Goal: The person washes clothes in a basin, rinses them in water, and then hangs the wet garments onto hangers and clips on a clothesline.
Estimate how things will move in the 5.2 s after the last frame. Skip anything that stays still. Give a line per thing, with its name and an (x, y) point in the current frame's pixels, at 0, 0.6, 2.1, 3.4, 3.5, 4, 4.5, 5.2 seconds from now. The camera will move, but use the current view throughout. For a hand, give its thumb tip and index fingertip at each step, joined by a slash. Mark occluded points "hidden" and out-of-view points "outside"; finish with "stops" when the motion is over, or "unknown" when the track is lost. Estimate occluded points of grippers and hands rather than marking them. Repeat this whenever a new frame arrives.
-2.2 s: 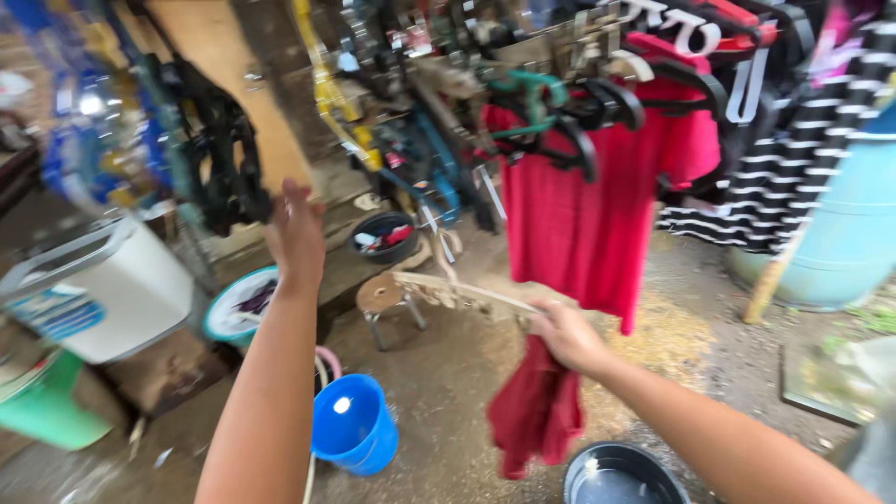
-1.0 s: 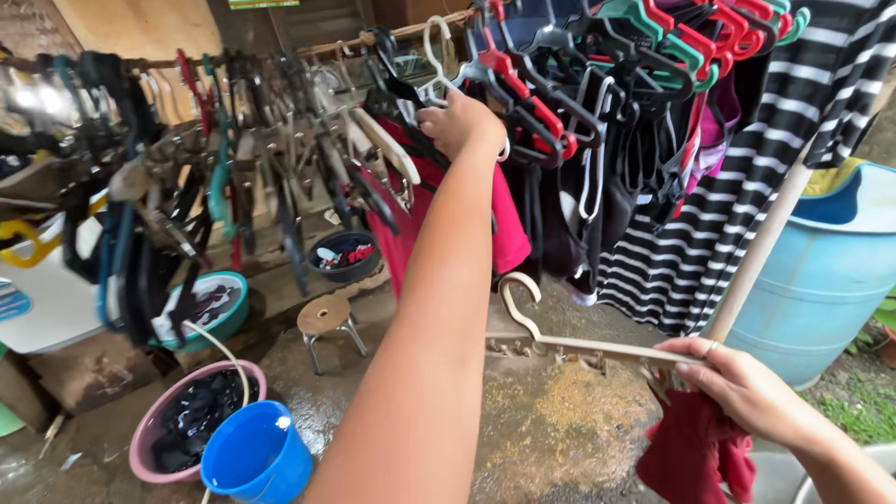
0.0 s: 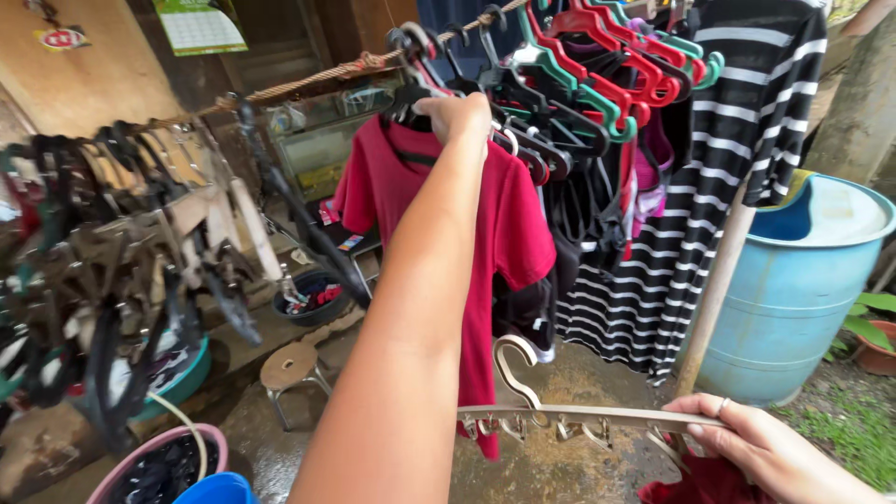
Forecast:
beige clip hanger with dark red garment: (560, 416) (541, 368) (400, 153) (356, 144) (356, 144) (356, 144) (356, 144) hidden
white plastic hanger: (483, 126) (505, 127) (488, 119) hidden hidden hidden hidden hidden
red T-shirt on black hanger: (455, 231) (479, 227) (427, 235) stops
bunch of metal-clip hangers: (161, 245) (161, 245) (161, 245) (202, 214) (231, 209) (259, 212) (259, 214) hidden
left hand: (471, 104)/(411, 109) (514, 91)/(448, 102) (434, 343)/(419, 303) outside outside outside (134, 486)/outside outside
right hand: (690, 427)/(673, 417) (655, 401)/(639, 383) (477, 215)/(490, 189) (159, 180)/(195, 171) (190, 169)/(226, 159) (196, 165)/(253, 145) (335, 195)/(305, 200) outside

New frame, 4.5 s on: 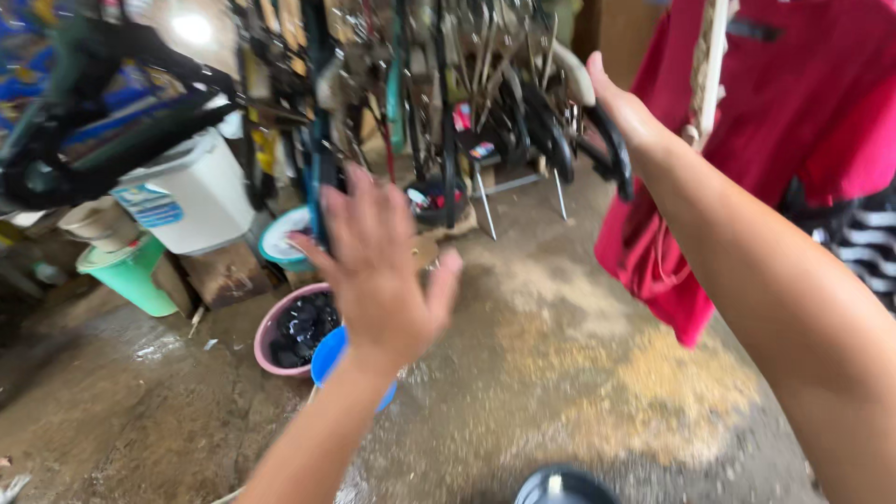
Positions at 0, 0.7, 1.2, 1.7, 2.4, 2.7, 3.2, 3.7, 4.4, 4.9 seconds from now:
black sock: hidden hidden hidden hidden outside outside outside outside (566, 453) (597, 451)
left hand: (454, 259)/(394, 195) (587, 443)/(593, 398) (551, 495)/(563, 467) (556, 495)/(561, 475) (544, 488)/(553, 500) (563, 500)/outside outside outside (573, 435)/(568, 464) (592, 424)/(596, 437)
right hand: (594, 65)/(551, 71) (617, 456)/(627, 427) outside/(586, 502) outside outside/(563, 489) outside outside (572, 499)/(565, 497) (590, 455)/(578, 469) (624, 429)/(631, 448)

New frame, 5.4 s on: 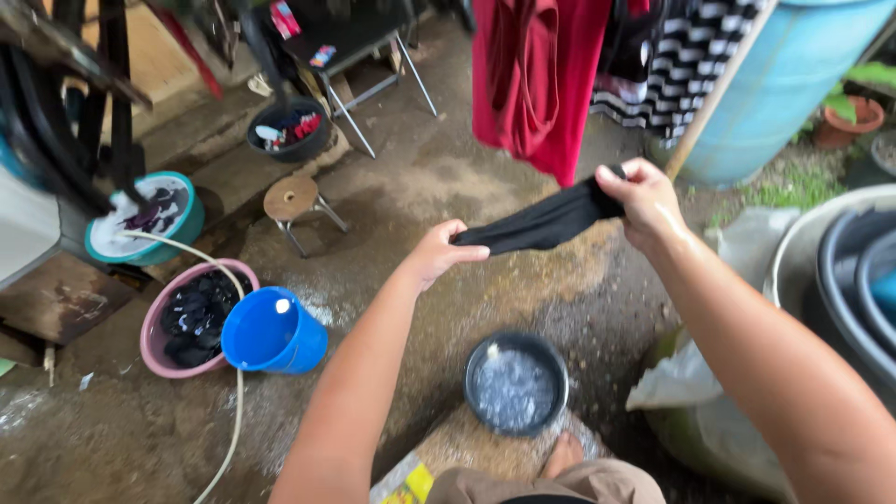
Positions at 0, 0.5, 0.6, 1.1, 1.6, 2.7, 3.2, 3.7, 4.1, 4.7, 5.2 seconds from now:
black sock: (543, 224) (500, 177) (487, 168) (479, 130) (427, 112) (437, 127) (435, 11) outside outside outside outside
left hand: (484, 253)/(471, 245) (496, 137)/(481, 116) (497, 133)/(491, 113) (445, 60)/(452, 61) (405, 22)/(410, 27) (386, 43)/(388, 35) outside outside outside (463, 13)/outside (581, 26)/outside
right hand: (602, 173)/(615, 177) (538, 130)/(524, 123) (507, 114)/(499, 113) (472, 34)/(481, 37) outside outside outside outside outside outside (614, 18)/outside

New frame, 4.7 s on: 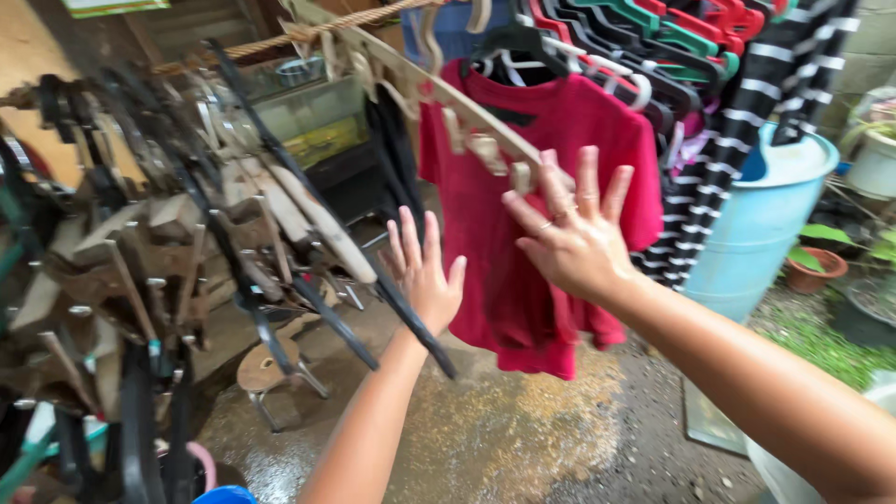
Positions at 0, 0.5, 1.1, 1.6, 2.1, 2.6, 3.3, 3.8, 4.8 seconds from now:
left hand: (463, 262)/(429, 214) (593, 295)/(583, 231) (697, 267)/(688, 272) (596, 268)/(588, 276) (672, 301)/(666, 299) (794, 358)/(757, 298) (688, 322)/(681, 246) (663, 323)/(652, 246) (683, 333)/(679, 256)
right hand: (518, 246)/(507, 197) (628, 290)/(625, 235) (724, 342)/(709, 294) (873, 341)/outside (855, 408)/(817, 362) (845, 425)/(871, 364) (696, 500)/(695, 445) (711, 503)/(710, 445) (808, 336)/(837, 257)

